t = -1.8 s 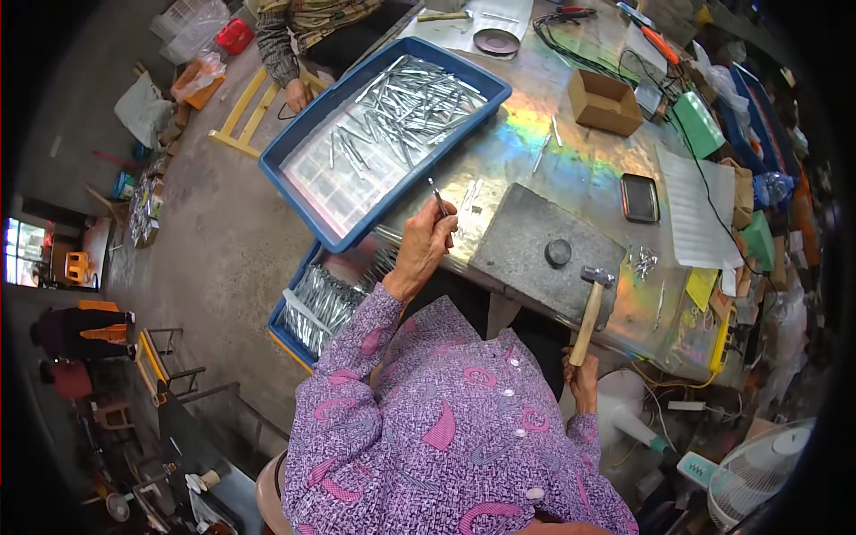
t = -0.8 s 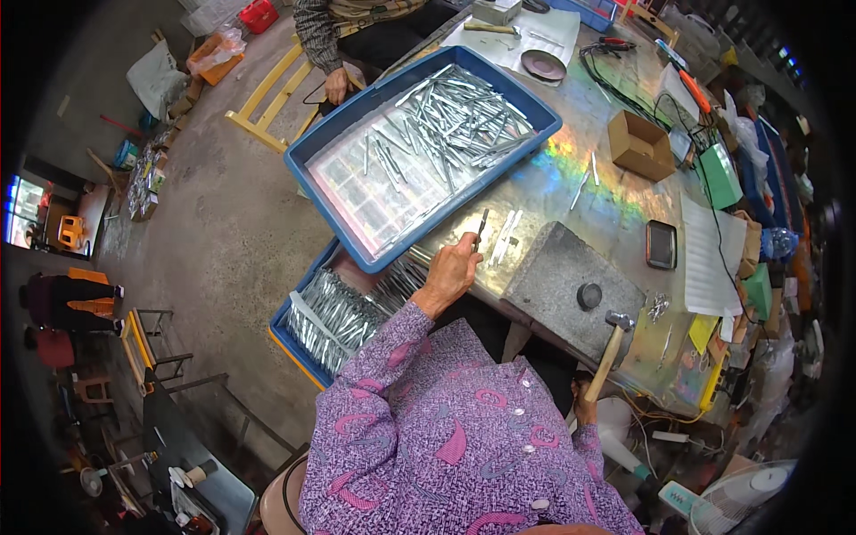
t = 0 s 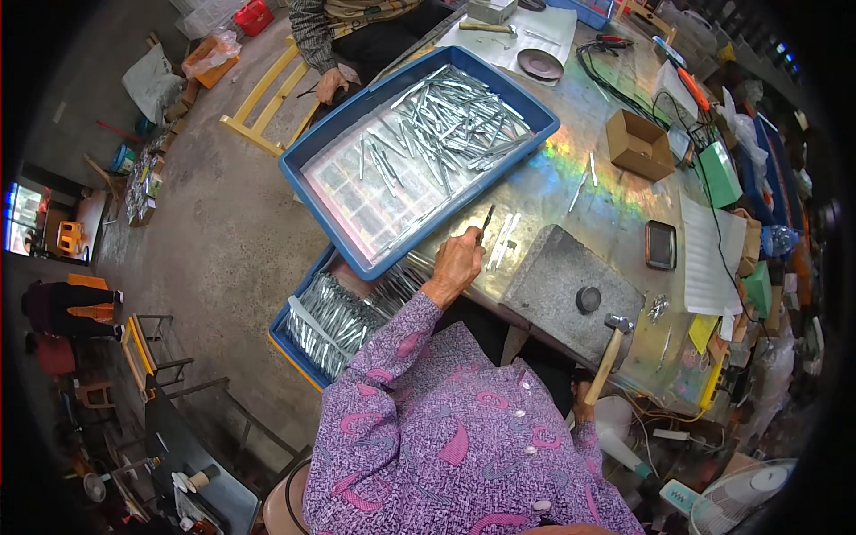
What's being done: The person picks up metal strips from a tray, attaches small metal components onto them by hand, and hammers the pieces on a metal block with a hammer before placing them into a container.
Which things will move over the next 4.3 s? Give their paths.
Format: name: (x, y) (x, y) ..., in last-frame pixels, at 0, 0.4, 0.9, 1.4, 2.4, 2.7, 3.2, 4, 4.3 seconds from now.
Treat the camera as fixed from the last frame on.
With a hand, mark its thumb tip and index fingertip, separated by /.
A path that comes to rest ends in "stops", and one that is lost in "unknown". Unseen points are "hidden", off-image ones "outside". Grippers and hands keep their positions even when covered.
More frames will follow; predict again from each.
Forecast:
thin silver metal strip: (484, 225) (489, 228) (483, 219) (481, 242) hidden hidden hidden hidden hidden
thin silver metal strip: (361, 160) (361, 160) (361, 160) (361, 160) (361, 160) (361, 160) (363, 171) (366, 186) (385, 165)
left hand: (481, 248)/(480, 239) (484, 251)/(481, 241) (481, 242)/(478, 231) (487, 252)/(489, 235) (382, 177)/(373, 170) (379, 173)/(364, 159) (366, 161)/(354, 158) (364, 190)/(356, 194) (385, 168)/(377, 166)

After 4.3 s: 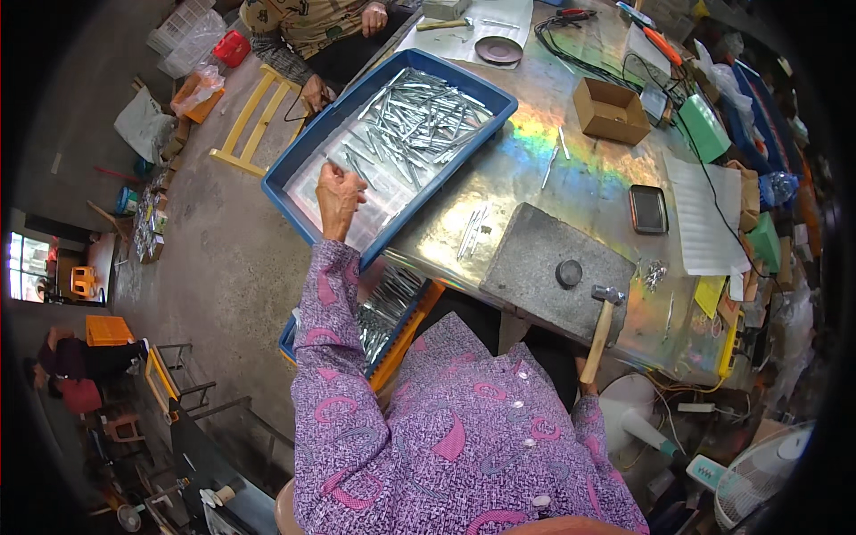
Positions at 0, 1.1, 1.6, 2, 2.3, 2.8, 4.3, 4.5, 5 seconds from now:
thin silver metal strip: (340, 171) (563, 255) (631, 316) (584, 294) (559, 283) (548, 279) (619, 300) (606, 298) (601, 286)
left hand: (353, 175)/(347, 174) (516, 247)/(516, 242) (538, 284)/(536, 273) unknown
right hand: (570, 359)/(581, 351) (613, 383)/(607, 386) (644, 273)/(643, 271) (639, 266)/(639, 266) (638, 264)/(641, 265) (641, 263)/(648, 262) (593, 291)/(597, 289) (592, 294)/(597, 294) (595, 294)/(582, 279)

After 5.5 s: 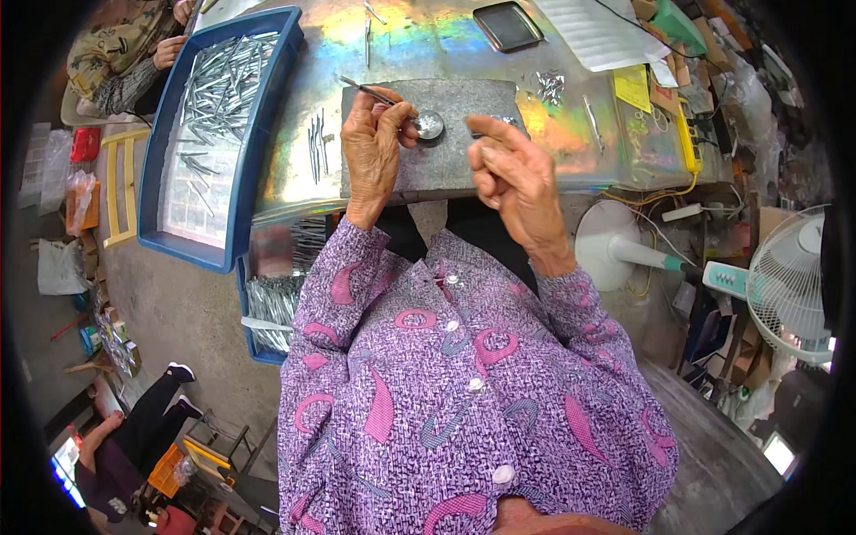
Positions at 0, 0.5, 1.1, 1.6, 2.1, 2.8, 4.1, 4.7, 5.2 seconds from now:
wooden-handled hammer: (508, 124) (508, 124) (508, 174) (514, 145) (491, 118) (573, 55) (515, 158) stops
thin silver metal strip: (377, 98) (387, 96) (402, 94) (425, 106) (429, 102) (431, 104) (436, 110) (419, 103) (349, 108)
left hand: (404, 103)/(403, 100) (410, 104)/(408, 102) (416, 106)/(413, 106) (422, 113)/(421, 110) (429, 116)/(423, 106) (429, 115)/(421, 112) (433, 118)/(429, 111) (421, 106)/(414, 107) (375, 110)/(376, 112)
right hand: (488, 150)/(473, 126) (522, 187)/(523, 181) (499, 197)/(511, 199) (518, 170)/(513, 184) (517, 155)/(530, 129) (567, 125)/(591, 100) (529, 168)/(517, 186) unknown

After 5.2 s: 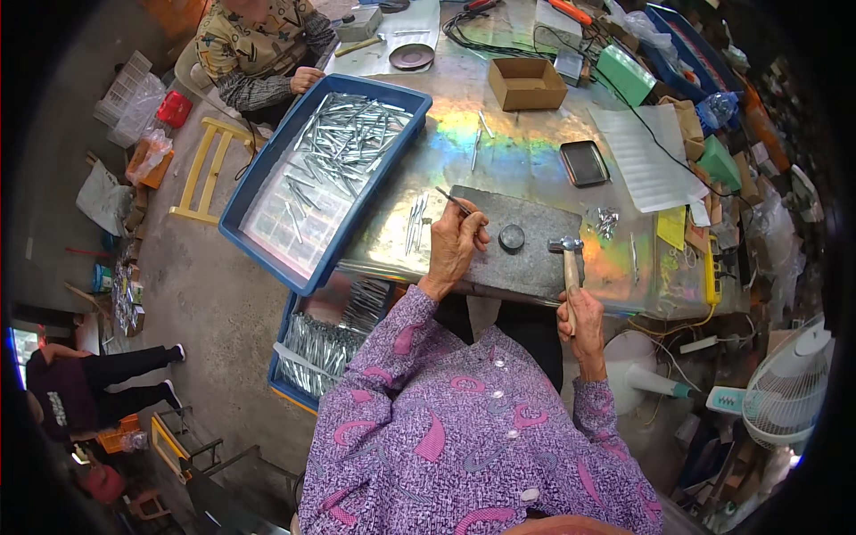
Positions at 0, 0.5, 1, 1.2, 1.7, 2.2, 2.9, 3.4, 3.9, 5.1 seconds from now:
thin silver metal strip: (459, 205) (431, 206) (394, 208) (379, 207) (392, 214) (400, 222) hidden hidden hidden hidden
left hand: (479, 213)/(478, 214) (454, 214)/(453, 215) (412, 213)/(412, 213) (396, 214)/(398, 214) (393, 232)/(384, 227) (406, 234)/(399, 221) (395, 229)/(393, 224) (397, 234)/(394, 220) (138, 130)/(121, 115) (379, 264)/(381, 248)
right hand: (576, 287)/(563, 299) (575, 288)/(564, 299) (574, 289)/(562, 301) (574, 289)/(563, 301) (568, 290)/(561, 306) (562, 296)/(563, 312) (476, 354)/(473, 348) (417, 360)/(414, 354) (373, 314)/(371, 307) (398, 381)/(401, 375)

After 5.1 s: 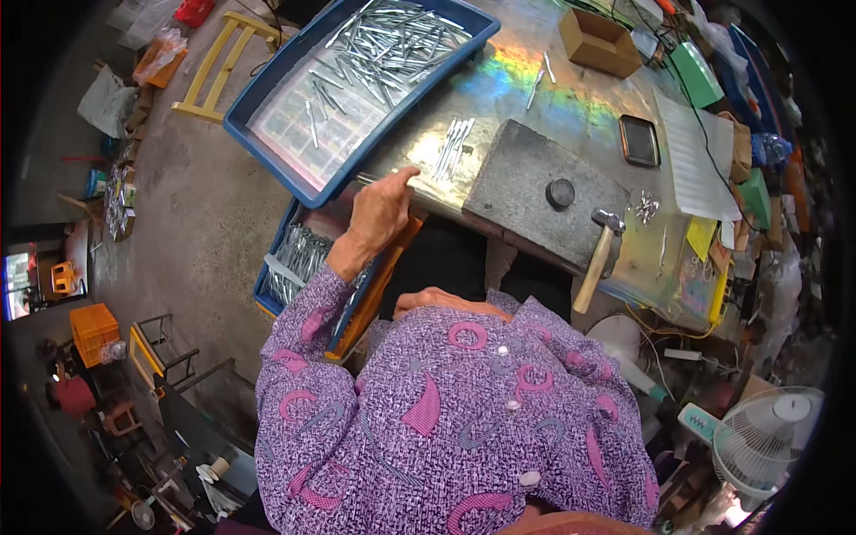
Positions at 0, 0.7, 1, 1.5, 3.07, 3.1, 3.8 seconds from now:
thin silver metal strip: (312, 123) (313, 124) (314, 126) (303, 103) (534, 184) (534, 179) (545, 160)
left hand: (408, 188)/(414, 171) (322, 136)/(309, 129) (318, 139)/(309, 131) (314, 115)/(312, 111) (544, 195)/(543, 183) (545, 193)/(543, 181) (555, 174)/(556, 169)
right hand: (405, 324)/(408, 317) (467, 271)/(466, 276) (469, 278)/(469, 282) (488, 303)/(485, 300) (607, 275)/(611, 264) (610, 273)/(614, 263) (623, 263)/(622, 257)

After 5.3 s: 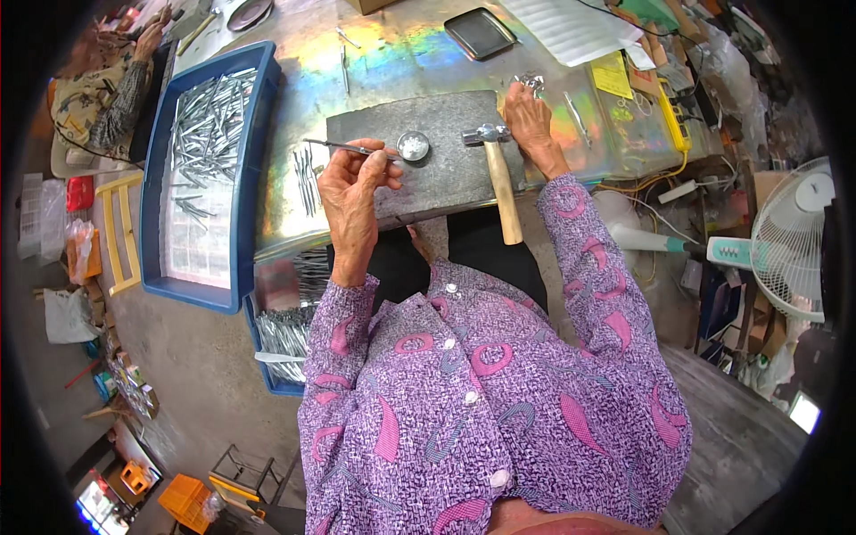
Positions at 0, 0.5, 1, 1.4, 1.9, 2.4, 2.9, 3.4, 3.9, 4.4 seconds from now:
wooden-handled hammer: (499, 181) (499, 181) (499, 181) (499, 181) (499, 181) (499, 181) (499, 181) (499, 181) (501, 179) (481, 117)
thin silver metal strip: (350, 148) (350, 138) (365, 144) (371, 149) (362, 148) (367, 141) (363, 124) (370, 119) (393, 123) (409, 126)
small metal component: hidden (513, 100) (412, 155) (414, 153) (417, 158) (414, 153) (407, 151) (406, 148) hidden hidden
left hand: (380, 152)/(379, 144) (369, 141)/(373, 134) (374, 144)/(386, 138) (376, 149)/(391, 143) (385, 152)/(390, 143) (397, 145)/(397, 140) (388, 131)/(391, 127) (393, 126)/(393, 124) (401, 134)/(402, 132) (408, 132)/(405, 136)
right hand: (509, 102)/(516, 95) (519, 98)/(514, 95) (425, 153)/(416, 147) (423, 153)/(415, 143) (421, 157)/(414, 145) (428, 155)/(424, 143) (449, 162)/(443, 141) (507, 187)/(517, 180) (507, 187)/(499, 186) (500, 151)/(503, 130)

